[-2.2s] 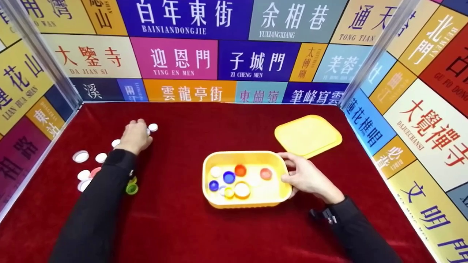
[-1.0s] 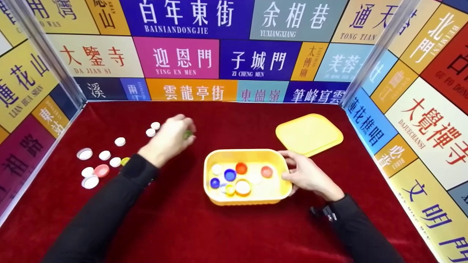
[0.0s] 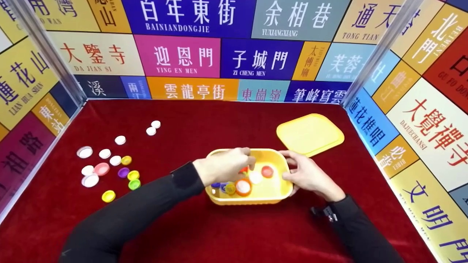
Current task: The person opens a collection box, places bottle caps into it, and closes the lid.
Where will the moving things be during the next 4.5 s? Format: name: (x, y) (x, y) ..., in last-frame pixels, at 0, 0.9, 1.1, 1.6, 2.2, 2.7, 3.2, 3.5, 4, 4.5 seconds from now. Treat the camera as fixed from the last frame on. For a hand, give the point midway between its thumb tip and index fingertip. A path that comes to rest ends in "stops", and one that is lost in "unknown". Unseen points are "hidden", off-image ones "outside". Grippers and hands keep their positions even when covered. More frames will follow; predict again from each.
green bottle cap: (233, 161) (244, 174) stops
small white bottle cap: (156, 124) (156, 124) (156, 124) (156, 124) (159, 126) (161, 127) (162, 130) (169, 129) (193, 131) (215, 143)
left hand: (252, 169) (247, 159) (240, 149) (200, 125) (168, 123) (167, 125) (168, 127) (174, 125) (199, 127) (223, 141)

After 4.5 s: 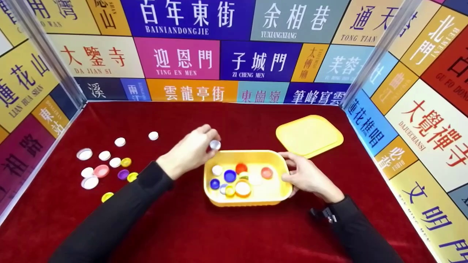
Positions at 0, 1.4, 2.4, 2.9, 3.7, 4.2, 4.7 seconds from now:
small white bottle cap: (215, 145) (224, 166) stops
small white bottle cap: (154, 136) (154, 136) (154, 136) (157, 137) (162, 138) (177, 136) (216, 140)
left hand: (222, 142) (233, 156) (197, 136) (175, 132) (167, 134) (184, 133) (226, 138)

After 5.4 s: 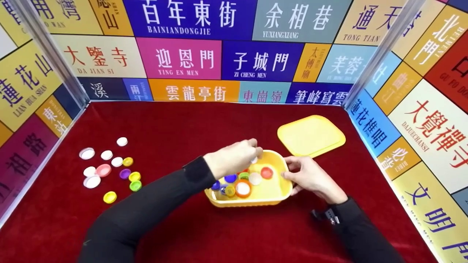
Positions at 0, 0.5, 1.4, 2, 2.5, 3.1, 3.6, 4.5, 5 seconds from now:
small white bottle cap: (122, 142) (122, 142) (122, 142) hidden hidden hidden hidden (172, 136) (208, 152)
left hand: (262, 155) (259, 154) (215, 137) (160, 129) (144, 134) (138, 137) (135, 136) (182, 134) (218, 151)

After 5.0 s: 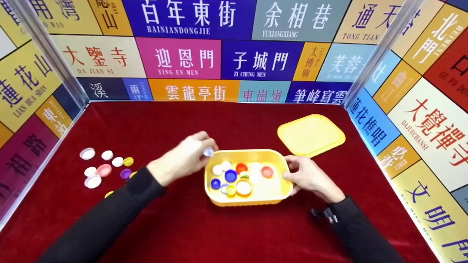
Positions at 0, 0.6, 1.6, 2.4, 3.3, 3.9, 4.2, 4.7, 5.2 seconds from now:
small white bottle cap: (208, 152) (230, 175) stops
large white bottle cap: hidden hidden hidden hidden hidden hidden (104, 146) (130, 139) (172, 143)
left hand: (218, 151) (236, 169) (220, 154) (163, 133) (105, 140) (103, 144) (108, 139) (139, 132) (182, 138)

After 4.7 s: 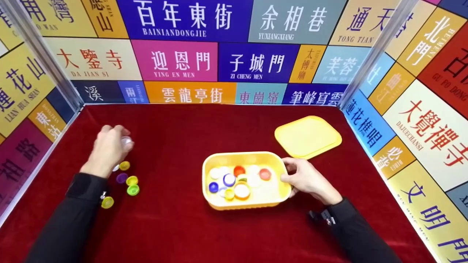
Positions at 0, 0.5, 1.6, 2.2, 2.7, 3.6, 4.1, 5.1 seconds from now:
large white bottle cap: (127, 142) (169, 147) (219, 184) stops
small white bottle cap: (102, 159) (102, 159) (102, 159) (102, 159) (102, 159) (107, 159) (109, 158) (117, 150)
left hand: (135, 136) (179, 141) (230, 179) (220, 166) (186, 146) (125, 143) (113, 150) (127, 145)

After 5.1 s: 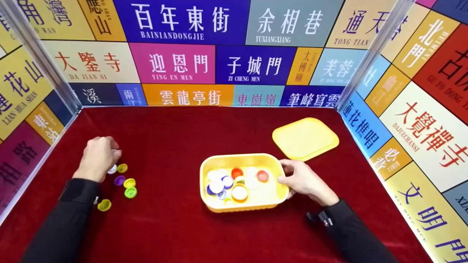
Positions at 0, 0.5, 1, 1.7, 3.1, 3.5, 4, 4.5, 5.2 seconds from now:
small white bottle cap: (114, 152) (140, 148) (180, 149) (224, 176) (224, 195) stops
left hand: (124, 147) (152, 141) (193, 145) (235, 175) (227, 169) (201, 153) (149, 150) (126, 159) (121, 161)

